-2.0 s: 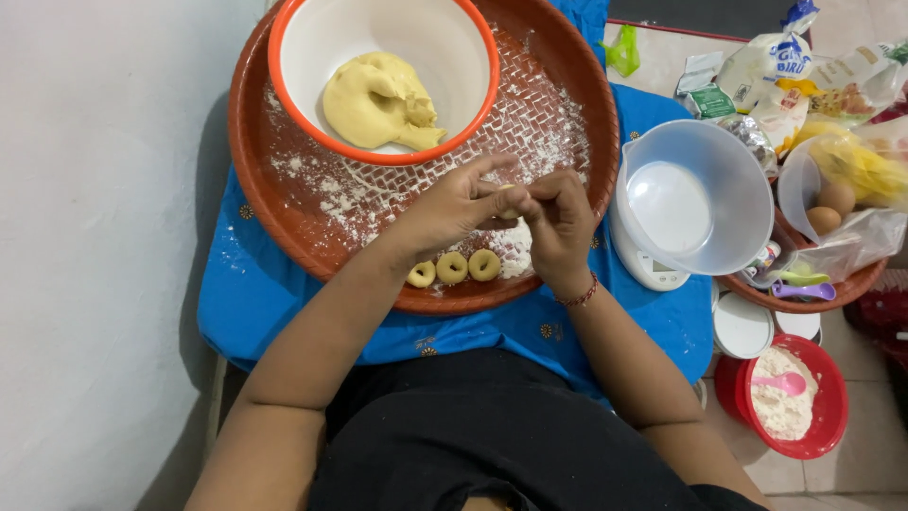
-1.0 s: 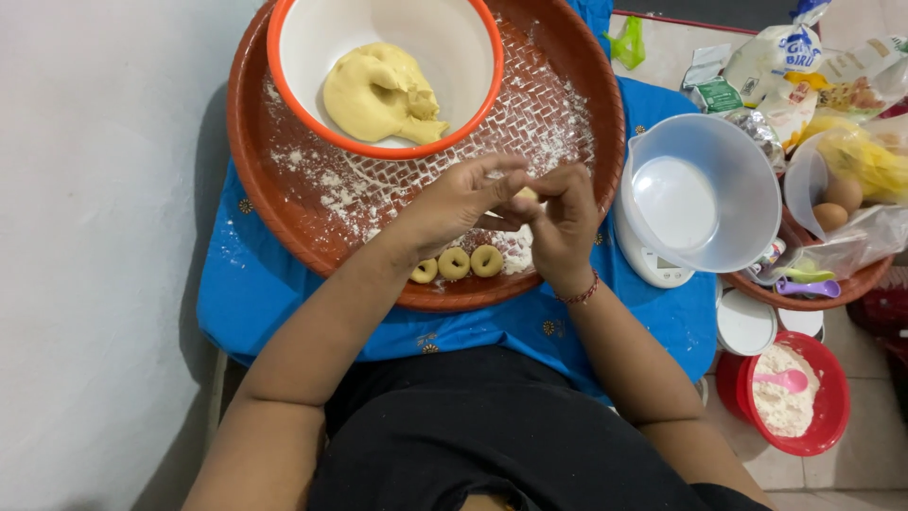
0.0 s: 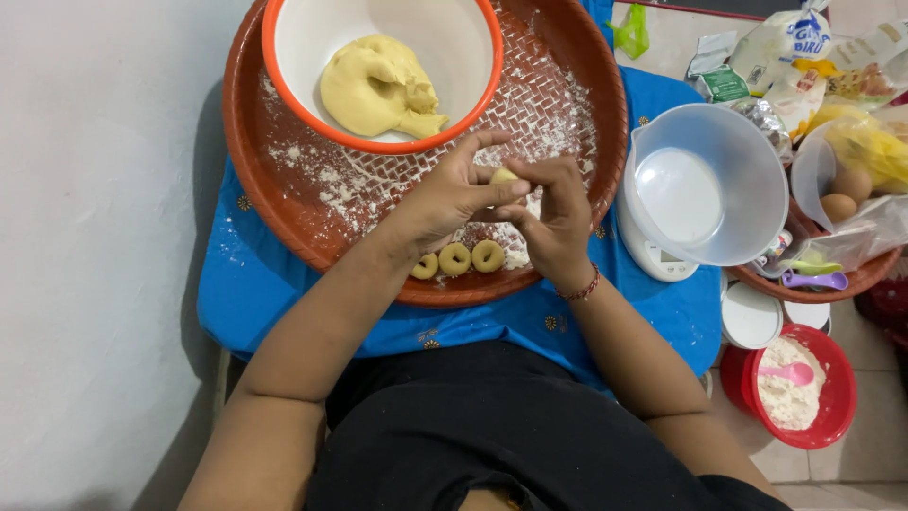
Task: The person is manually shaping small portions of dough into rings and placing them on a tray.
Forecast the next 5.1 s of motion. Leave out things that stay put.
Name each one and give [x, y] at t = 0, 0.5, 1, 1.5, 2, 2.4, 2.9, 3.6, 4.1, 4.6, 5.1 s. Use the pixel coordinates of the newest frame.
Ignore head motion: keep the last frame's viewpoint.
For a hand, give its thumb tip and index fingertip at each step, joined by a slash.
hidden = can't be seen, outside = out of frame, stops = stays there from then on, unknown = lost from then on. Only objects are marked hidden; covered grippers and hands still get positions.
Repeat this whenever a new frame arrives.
small yellow dough ball: [504, 180] [515, 171] [509, 183] [512, 169] [505, 189] [515, 186] [508, 203] [502, 217] [496, 195] [504, 185] [513, 175]
left hand: [527, 189]/[511, 137] [511, 156]/[529, 163] [524, 185]/[515, 137] [507, 155]/[525, 153] [517, 190]/[507, 133] [516, 161]/[529, 163] [515, 172]/[530, 202] [516, 182]/[520, 221] [508, 169]/[514, 192] [526, 163]/[543, 134] [513, 163]/[524, 152]
right hand: [500, 207]/[520, 162] [518, 184]/[531, 154] [508, 202]/[518, 156] [522, 179]/[542, 140] [498, 208]/[509, 160] [539, 178]/[522, 159] [518, 184]/[522, 171] [509, 200]/[530, 191] [540, 173]/[542, 182] [522, 178]/[533, 171] [526, 179]/[535, 153]

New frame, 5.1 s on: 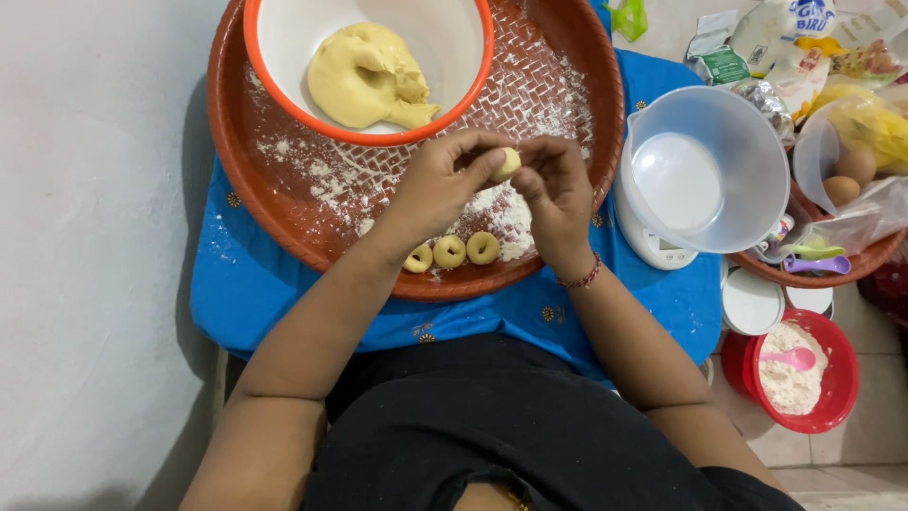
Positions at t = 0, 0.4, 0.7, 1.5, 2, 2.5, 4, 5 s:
left hand: [504, 151]/[516, 140] [506, 145]/[518, 141] [513, 157]/[516, 143] [510, 155]/[516, 152] [508, 157]/[513, 140] [514, 167]/[514, 137] [508, 154]/[509, 134] [518, 175]/[509, 140]
right hand: [519, 167]/[528, 140] [544, 159]/[528, 151] [523, 164]/[525, 152] [529, 161]/[524, 156] [526, 164]/[528, 154] [524, 162]/[525, 149] [549, 152]/[538, 128] [540, 157]/[527, 148]

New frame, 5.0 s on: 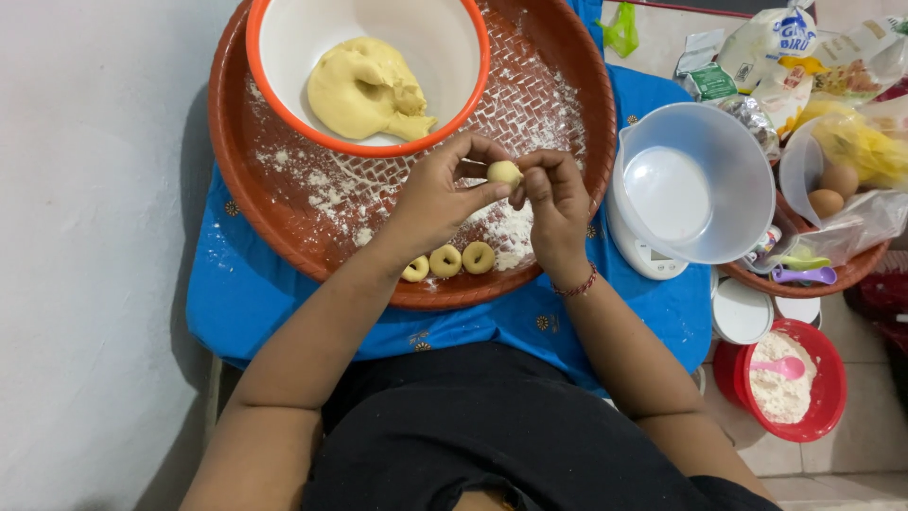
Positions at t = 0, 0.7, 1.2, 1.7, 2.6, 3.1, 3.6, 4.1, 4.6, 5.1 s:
small yellow dough ball: [504, 176] [499, 172] [499, 175] [500, 170] [497, 169] [500, 179] [507, 178] [503, 174] [509, 173] [481, 177]
left hand: [515, 187]/[506, 153] [514, 182]/[502, 151] [515, 190]/[504, 156] [511, 179]/[506, 151] [508, 181]/[497, 147] [513, 193]/[502, 156] [518, 195]/[511, 153] [522, 189]/[504, 154] [467, 78]/[515, 110] [472, 94]/[511, 115]
right hand: [536, 170]/[523, 160] [518, 172]/[518, 163] [515, 172]/[514, 157] [521, 168]/[515, 156] [531, 164]/[521, 159] [528, 165]/[521, 171] [536, 153]/[529, 155] [538, 157]/[539, 162] [506, 182]/[530, 154] [472, 194]/[493, 173]

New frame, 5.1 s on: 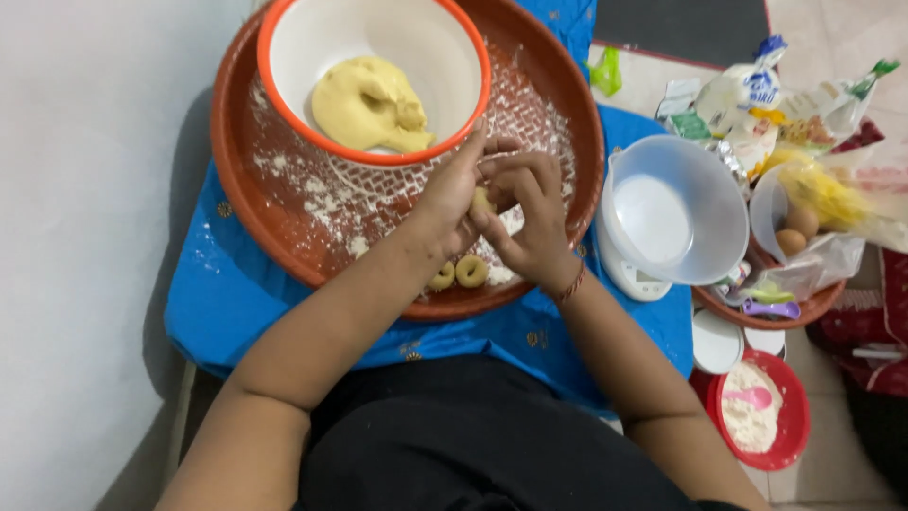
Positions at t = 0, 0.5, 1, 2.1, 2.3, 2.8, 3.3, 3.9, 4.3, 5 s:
small yellow dough ball: [480, 200] [481, 216] [480, 217] [486, 223] [486, 221] [488, 223] [484, 224] [487, 195] [468, 193] hidden
left hand: [474, 124]/[509, 145] [484, 141]/[514, 162] [483, 142]/[513, 164] [495, 142]/[522, 167] [494, 141]/[523, 167] [497, 145]/[523, 168] [491, 146]/[518, 170] [475, 103]/[512, 136] [440, 110]/[504, 116] [404, 126]/[501, 101]
right hand: [472, 216]/[492, 197] [474, 223]/[490, 214] [475, 224]/[488, 214] [476, 241]/[493, 215] [475, 239]/[492, 213] [479, 252]/[491, 216] [477, 256]/[489, 215] [510, 208]/[496, 115] [526, 185]/[508, 123] [447, 257]/[434, 188]

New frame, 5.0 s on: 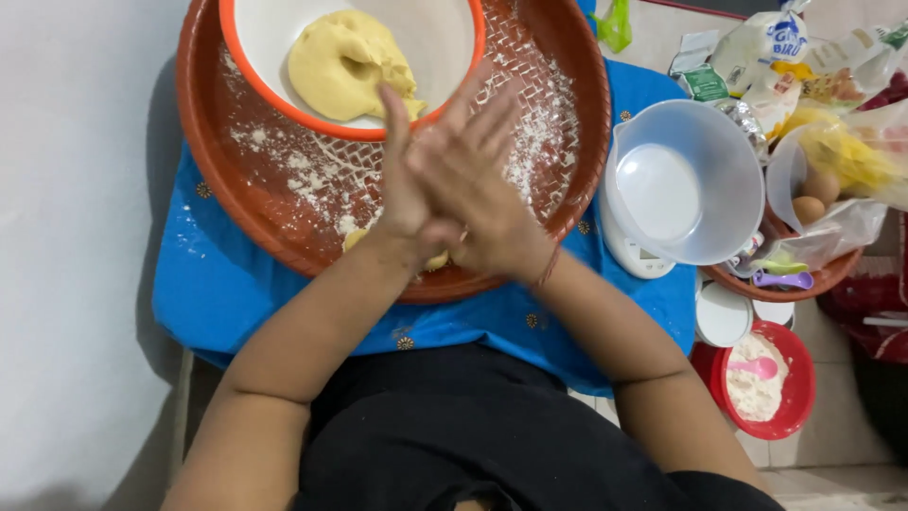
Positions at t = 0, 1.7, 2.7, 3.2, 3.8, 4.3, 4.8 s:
left hand: [377, 91]/[489, 58] [424, 133]/[487, 94] [388, 87]/[504, 77] [368, 85]/[500, 66] [378, 64]/[504, 73] [411, 79]/[520, 96] [377, 87]/[498, 81]
right hand: [432, 237]/[416, 161] [437, 213]/[419, 152] [448, 176]/[438, 117] [416, 222]/[384, 188] [444, 185]/[436, 113] [425, 201]/[421, 130] [418, 237]/[394, 185]

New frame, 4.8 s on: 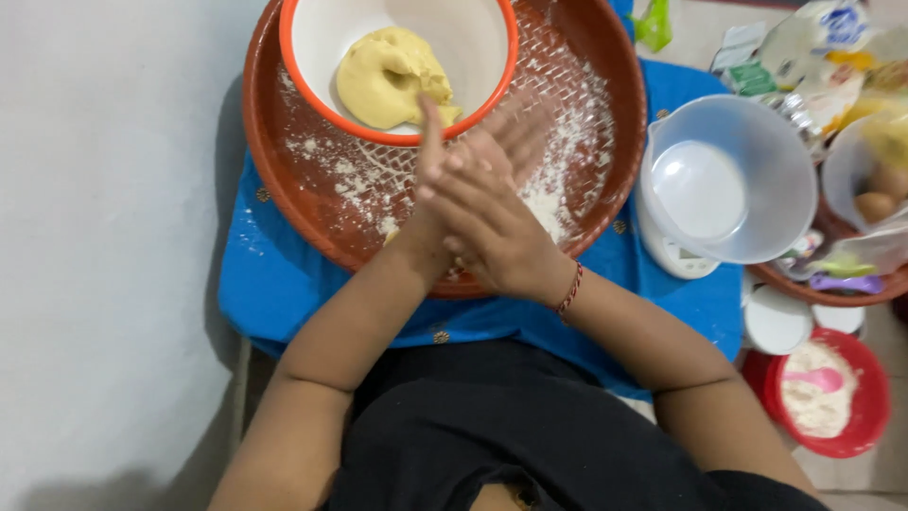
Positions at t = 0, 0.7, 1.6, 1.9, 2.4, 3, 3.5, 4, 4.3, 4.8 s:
small yellow dough ball: hidden [500, 164] hidden hidden [521, 208] [508, 198] [499, 190] [547, 176] [532, 167] [526, 169]
left hand: [422, 99]/[535, 89] [428, 100]/[529, 94] [423, 96]/[545, 92] [449, 110]/[552, 93] [468, 118]/[569, 130] [505, 115]/[513, 72] [439, 108]/[532, 86] [549, 200]/[552, 149] [535, 185]/[539, 149] [533, 183]/[526, 167]
right hand: [459, 236]/[436, 188] [486, 171]/[472, 107] [451, 207]/[435, 177] [470, 204]/[453, 135] [572, 143]/[543, 61] [575, 169]/[574, 138] [510, 206]/[501, 136] [543, 179]/[544, 181] [547, 172]/[527, 161] [534, 178]/[535, 157]

